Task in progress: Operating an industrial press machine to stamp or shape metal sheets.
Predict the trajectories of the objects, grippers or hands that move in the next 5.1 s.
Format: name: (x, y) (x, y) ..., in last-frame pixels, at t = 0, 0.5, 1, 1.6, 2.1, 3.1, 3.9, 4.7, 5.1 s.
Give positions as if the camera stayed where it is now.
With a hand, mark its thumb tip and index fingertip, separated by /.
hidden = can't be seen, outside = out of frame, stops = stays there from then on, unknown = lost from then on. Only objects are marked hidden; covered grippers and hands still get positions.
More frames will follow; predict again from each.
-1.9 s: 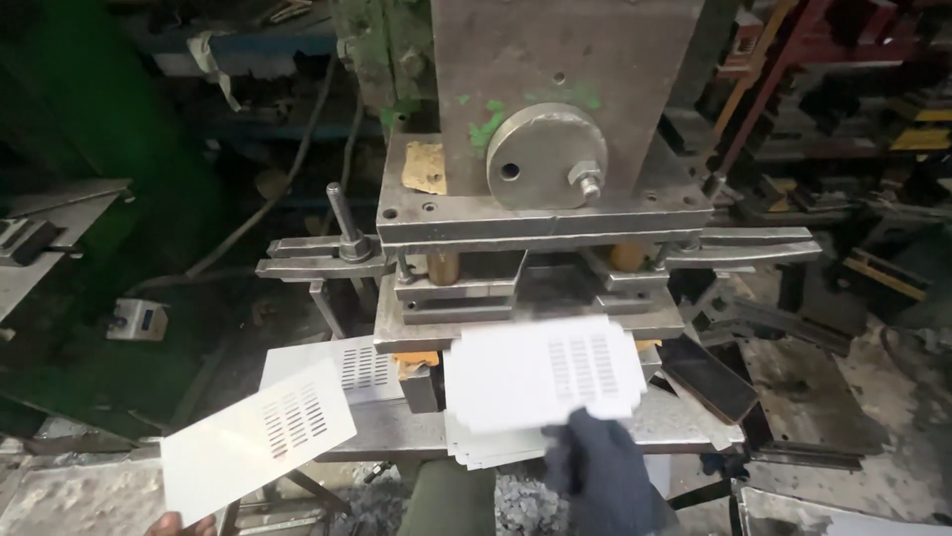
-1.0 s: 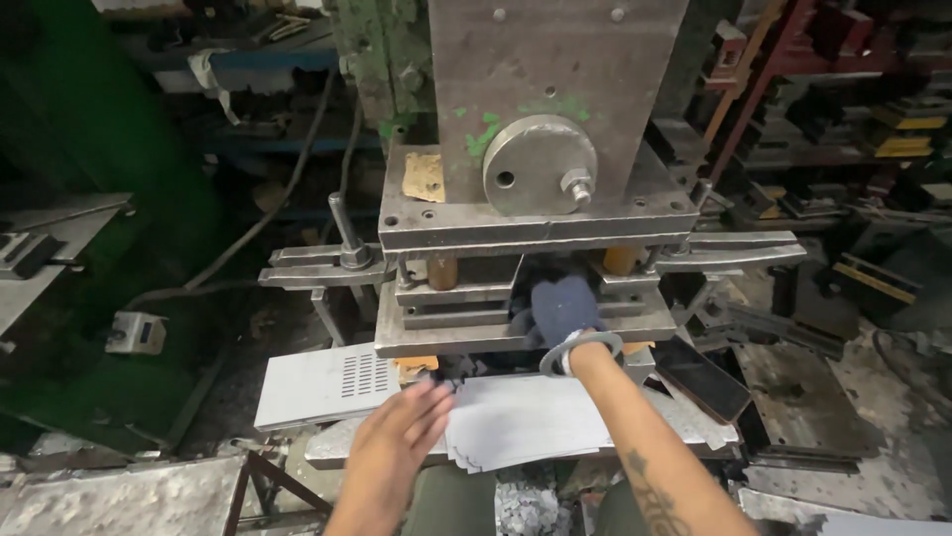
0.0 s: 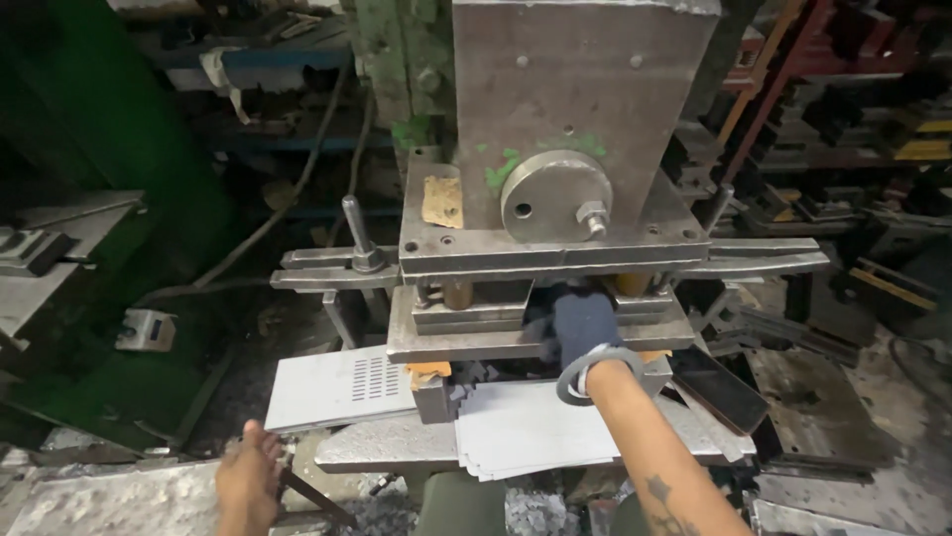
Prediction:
slotted metal sheet: hidden (551, 386) (533, 424) (528, 433) (528, 433) (528, 433) hidden hidden hidden
slotted metal sheet: (342, 387) (342, 387) (328, 390) (529, 379) hidden hidden (538, 422) stops
slotted metal sheet: hidden hidden hidden (338, 391) (338, 391) (324, 388) (328, 433) hidden hidden
left hand: (255, 421)/(266, 429) (228, 422)/(242, 429) (243, 426)/(251, 429) (401, 402)/(417, 398) (419, 385)/(441, 379) (245, 426)/(248, 429) (214, 519)/(235, 514) (405, 407)/(421, 396) (266, 421)/(262, 419)
right hand: (556, 308)/(559, 314) (580, 431)/(559, 434) (568, 457)/(555, 494) (541, 458)/(526, 449) (548, 304)/(553, 316) (555, 306)/(559, 310) (572, 450)/(557, 448) (546, 299)/(537, 327) (557, 314)/(565, 317)

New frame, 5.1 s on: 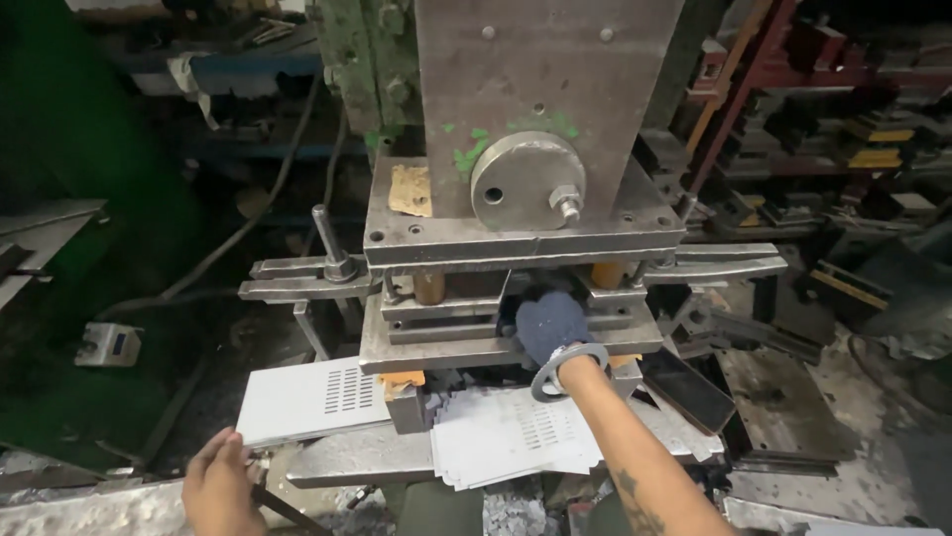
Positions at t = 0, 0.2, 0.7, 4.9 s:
slotted metal sheet: (311, 402) (310, 402) (314, 398) (508, 436)
left hand: (235, 438)/(232, 436) (240, 430)/(230, 439) (230, 441)/(234, 444) (384, 399)/(400, 392)
right hand: (531, 320)/(539, 323) (525, 306)/(527, 321) (523, 285)/(518, 305) (511, 490)/(498, 479)

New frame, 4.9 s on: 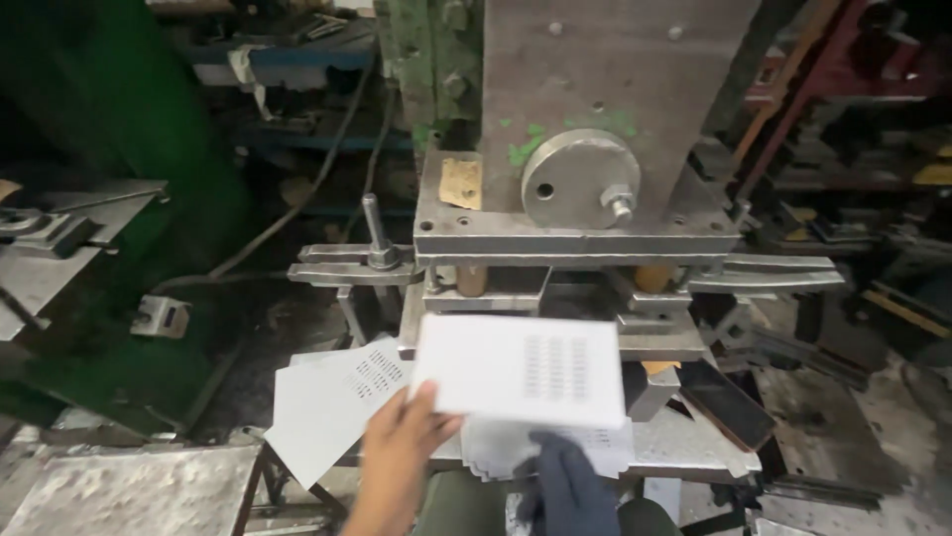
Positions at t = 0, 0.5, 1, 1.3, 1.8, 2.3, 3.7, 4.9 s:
slotted metal sheet: (518, 369) hidden hidden hidden hidden (547, 428) (549, 432) hidden
slotted metal sheet: (336, 411) (336, 411) (336, 411) (342, 410) (335, 434) hidden hidden (549, 442)
slotted metal sheet: hidden hidden hidden hidden (329, 387) hidden (341, 388) (535, 367)
left hand: (427, 386)/(440, 381) (443, 448)/(460, 448) (290, 488)/(314, 483) (311, 458)/(317, 466) (284, 486)/(290, 478) unknown
right hand: (548, 489)/(534, 477) (565, 318)/(570, 328) (571, 315)/(576, 323) (572, 323)/(578, 325) (578, 285)/(574, 282) (575, 450)/(559, 466) (582, 305)/(577, 322) (591, 437)/(578, 466)

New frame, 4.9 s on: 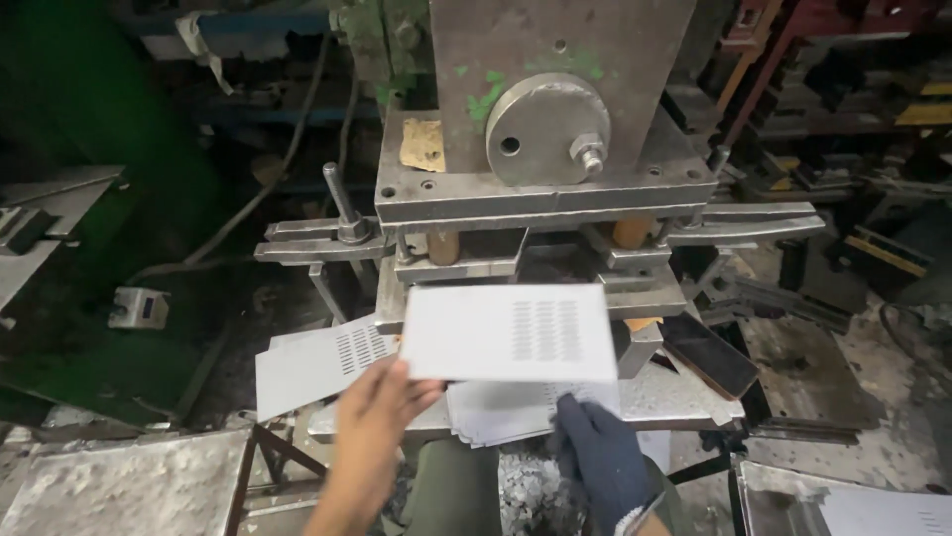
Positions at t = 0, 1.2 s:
slotted metal sheet: (524, 406) (502, 399)
slotted metal sheet: (509, 333) (538, 298)
left hand: (395, 364)/(413, 357) (337, 461)/(351, 456)
right hand: (566, 398)/(554, 427) (551, 321)/(543, 325)

